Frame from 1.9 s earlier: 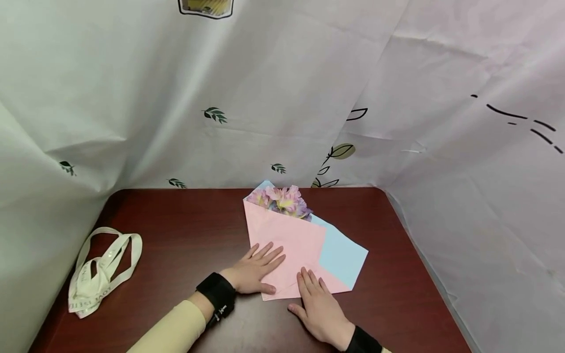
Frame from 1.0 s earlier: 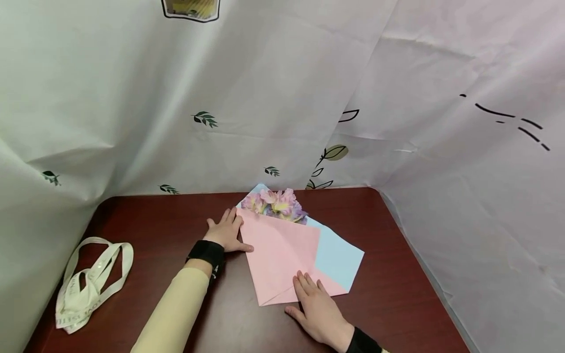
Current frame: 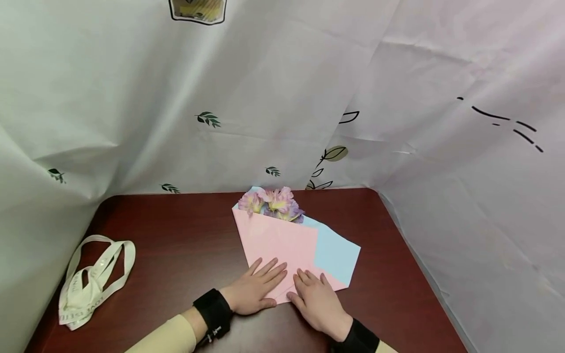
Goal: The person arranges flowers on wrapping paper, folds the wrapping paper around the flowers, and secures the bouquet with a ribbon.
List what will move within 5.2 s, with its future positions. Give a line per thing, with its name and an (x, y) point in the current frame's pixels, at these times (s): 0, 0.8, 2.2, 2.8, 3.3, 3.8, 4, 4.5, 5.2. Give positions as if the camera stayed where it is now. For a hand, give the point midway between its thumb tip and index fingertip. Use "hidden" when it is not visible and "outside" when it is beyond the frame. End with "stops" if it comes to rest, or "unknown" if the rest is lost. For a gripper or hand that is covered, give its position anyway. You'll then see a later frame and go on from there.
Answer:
left hand: (284, 291) (282, 296) (279, 292) (276, 291) (277, 293) (254, 248) (245, 236) (237, 224) (282, 297)
right hand: (292, 289) (304, 283) (276, 310) (305, 292) (286, 300) (291, 298) (291, 298) (290, 299) (296, 294)

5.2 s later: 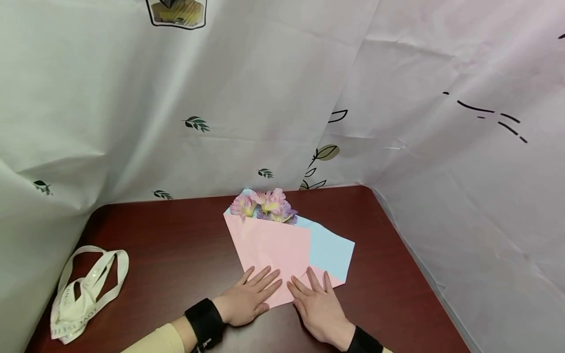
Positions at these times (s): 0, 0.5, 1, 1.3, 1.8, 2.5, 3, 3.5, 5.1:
flower bouquet in pink and blue wrapping paper: (272, 248) (271, 248) (268, 247) (268, 247) (265, 246) (262, 245) (261, 245) (257, 245) (251, 246)
left hand: (278, 299) (278, 295) (291, 292) (290, 289) (288, 276) (278, 259) unknown
right hand: (292, 296) (317, 273) (346, 257) (326, 258) (300, 263) (301, 265) (290, 270) (279, 278) (277, 286)

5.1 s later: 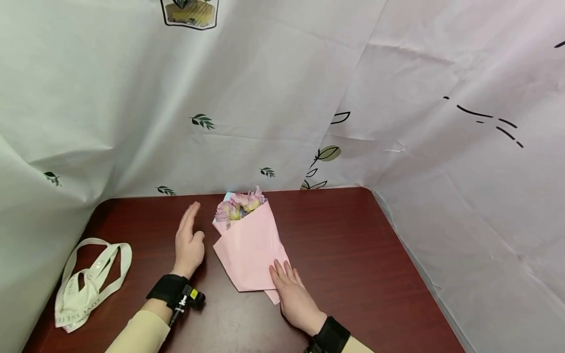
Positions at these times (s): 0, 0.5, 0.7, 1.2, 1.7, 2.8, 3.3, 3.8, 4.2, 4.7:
right hand: (277, 283) (278, 280) (279, 280) (280, 274) (277, 251) (273, 213) (272, 247) (275, 268) (274, 274) (273, 276)

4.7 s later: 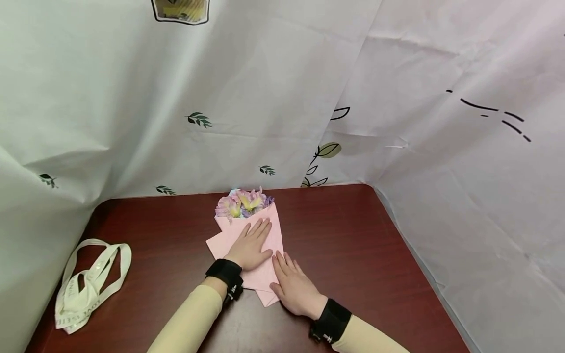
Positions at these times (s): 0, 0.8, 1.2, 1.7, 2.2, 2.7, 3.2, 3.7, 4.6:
flower bouquet in pink and blue wrapping paper: (252, 243) (252, 244) (255, 243) (255, 244) (250, 245) (249, 245) (251, 242) (262, 240) (366, 227)
left hand: (272, 239) (267, 269) (266, 269) (256, 271) (250, 277) (248, 273) (235, 256) (223, 249) (212, 249)
right hand: (273, 275) (278, 282) (282, 273) (289, 249) (265, 260) (255, 272) (258, 270) (277, 267) (385, 250)

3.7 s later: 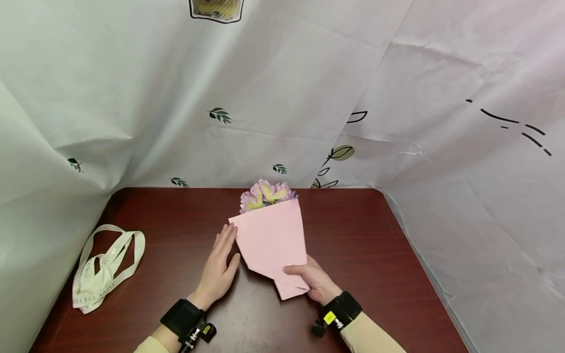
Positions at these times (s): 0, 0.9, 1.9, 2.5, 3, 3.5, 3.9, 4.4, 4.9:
flower bouquet in pink and blue wrapping paper: (274, 237) (376, 231) stops
cream printed ribbon: (104, 269) (104, 269) (104, 269) (104, 269) (107, 266) (107, 266) (117, 258) (164, 249) (207, 248)
left hand: (236, 243) (225, 242) (220, 240) (112, 233) (96, 255) (96, 263) (110, 248) (213, 224) (243, 231)
right hand: (286, 265) (393, 255) (416, 245) (413, 226) (394, 210) (391, 210) (381, 209) (281, 227) (257, 237)

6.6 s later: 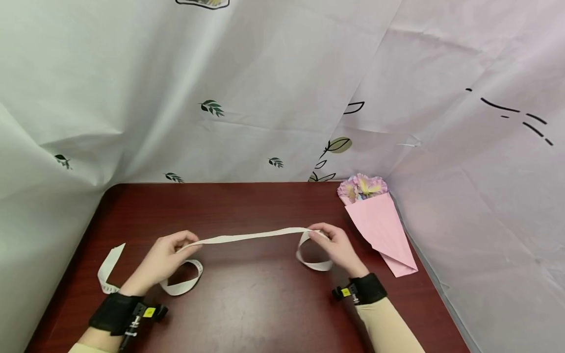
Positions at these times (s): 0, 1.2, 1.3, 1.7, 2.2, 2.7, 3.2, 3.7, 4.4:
cream printed ribbon: (231, 238) (216, 230) (218, 233) (227, 217) (234, 233) stops
left hand: (199, 248) (121, 255) (130, 262) (139, 278) (142, 280) (142, 277) (139, 266) (140, 264) (145, 261)
right hand: (310, 235) (347, 231) (336, 234) (330, 250) (364, 251) (365, 264) (409, 232) (407, 242) (405, 245)

